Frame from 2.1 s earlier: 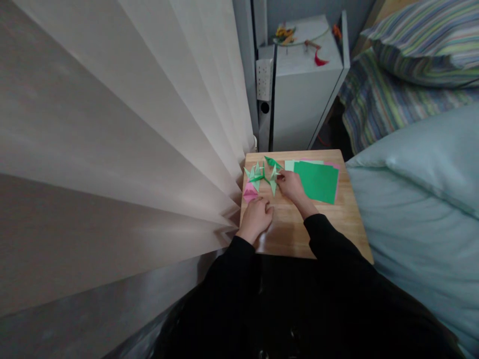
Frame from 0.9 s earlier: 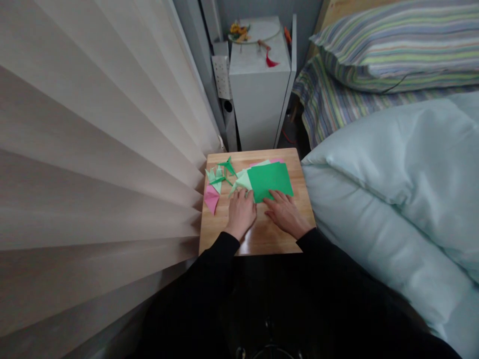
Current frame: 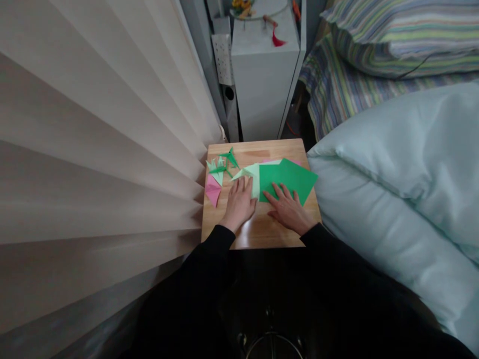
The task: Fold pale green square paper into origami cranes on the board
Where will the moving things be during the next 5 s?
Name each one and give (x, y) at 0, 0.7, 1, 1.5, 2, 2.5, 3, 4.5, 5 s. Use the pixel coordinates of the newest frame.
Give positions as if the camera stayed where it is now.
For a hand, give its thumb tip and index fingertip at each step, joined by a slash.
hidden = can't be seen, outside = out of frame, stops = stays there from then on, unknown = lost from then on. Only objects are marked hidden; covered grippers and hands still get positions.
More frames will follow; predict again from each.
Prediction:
left hand: (254, 198)/(252, 180) (250, 189)/(251, 175) (250, 186)/(245, 175) (262, 199)/(258, 190) (254, 199)/(257, 194) (259, 198)/(255, 188) (259, 196)/(255, 190) (255, 196)/(251, 189) (263, 194)/(257, 187)
right hand: (270, 213)/(264, 193) (267, 216)/(258, 203) (267, 217)/(259, 204) (278, 199)/(282, 179) (268, 199)/(274, 183) (281, 190)/(281, 188) (274, 195)/(278, 188) (273, 198)/(280, 189) (271, 197)/(278, 186)

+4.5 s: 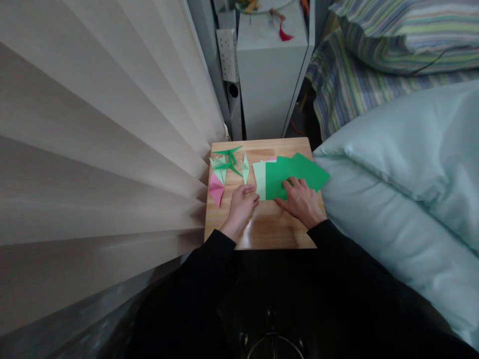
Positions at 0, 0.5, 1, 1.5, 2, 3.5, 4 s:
pale green paper sheet: (261, 181) (262, 178) (250, 181) (267, 208) (275, 234) (275, 231) (266, 206)
stack of green paper sheets: (296, 177) (296, 176) (296, 173) (294, 175) (281, 174) (286, 163) (286, 163)
left hand: (260, 195)/(255, 188) (267, 193)/(261, 186) (228, 185)/(229, 178) (246, 199)/(252, 195) (259, 211)/(269, 211) (263, 219)/(266, 200) (262, 215)/(264, 197)
right hand: (277, 198)/(285, 189) (275, 197)/(283, 185) (284, 193)/(289, 178) (284, 198)/(289, 176) (281, 202)/(280, 181) (272, 204)/(270, 195) (265, 210)/(261, 196)

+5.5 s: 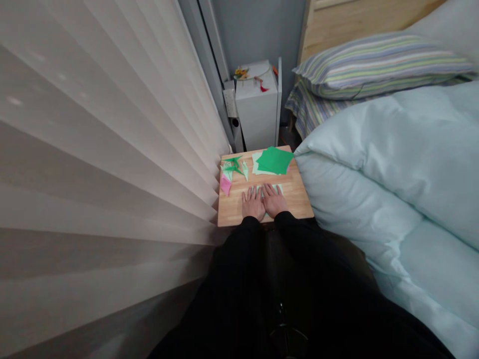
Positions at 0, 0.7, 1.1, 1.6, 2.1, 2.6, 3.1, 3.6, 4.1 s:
left hand: (263, 199)/(261, 188) (262, 200)/(259, 187) (253, 202)/(249, 189) (255, 206)/(255, 192) (259, 208)/(259, 194) (261, 209)/(260, 194) (258, 207)/(256, 194) (256, 203)/(257, 194) (256, 203)/(259, 194)
right hand: (263, 198)/(261, 188) (264, 198)/(266, 185) (279, 197)/(282, 183) (278, 197)/(282, 183) (269, 207)/(266, 195) (268, 210)/(261, 205) (267, 197)/(273, 197) (264, 194)/(268, 194) (260, 197)/(266, 189)

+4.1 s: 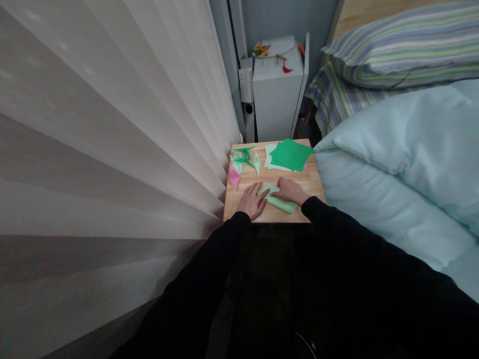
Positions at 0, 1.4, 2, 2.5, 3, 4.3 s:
pale green paper sheet: (277, 197) (293, 189) (280, 186) (273, 186) (272, 187) (284, 191)
left hand: (267, 200)/(270, 190) (297, 166)/(290, 164) (269, 164)/(272, 167) unknown
right hand: (272, 194)/(279, 186) (286, 178)/(295, 177) (281, 168)/(283, 181) (275, 172)/(277, 186) (275, 172)/(278, 186) (276, 182)/(285, 192)

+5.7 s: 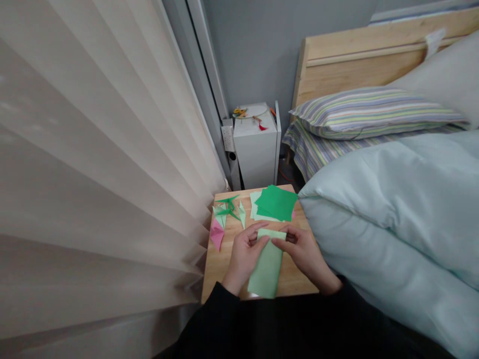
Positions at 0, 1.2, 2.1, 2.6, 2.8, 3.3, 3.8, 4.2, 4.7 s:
left hand: (272, 237)/(271, 224) (268, 238)/(264, 242) (268, 239)/(264, 236) (268, 237)/(257, 245) (267, 236)/(257, 245) (268, 236)/(260, 243) (267, 236)/(256, 248) (267, 237)/(257, 246) (268, 237)/(263, 240)

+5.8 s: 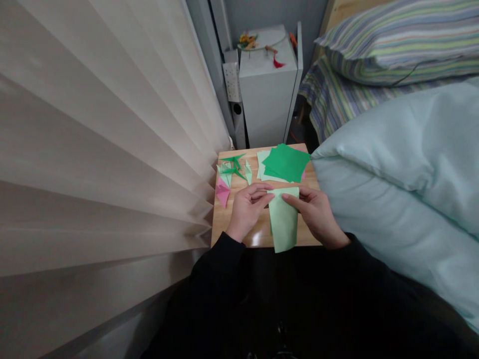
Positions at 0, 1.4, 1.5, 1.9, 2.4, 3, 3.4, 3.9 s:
pale green paper sheet: (284, 218) (291, 223) (291, 224) (291, 224) (292, 224) (291, 226) (289, 222) (282, 203)
left hand: (277, 196)/(274, 191) (275, 195)/(274, 188) (275, 195)/(274, 188) (276, 194)/(275, 189) (275, 195)/(274, 188) (280, 200)/(277, 194) (281, 201)/(279, 197) (261, 193)/(258, 197)
right hand: (281, 195)/(281, 195) (281, 196)/(279, 196) (281, 196)/(279, 196) (280, 196)/(279, 196) (280, 196)/(279, 197) (276, 200)/(277, 199) (277, 200)/(280, 207) (295, 195)/(304, 204)

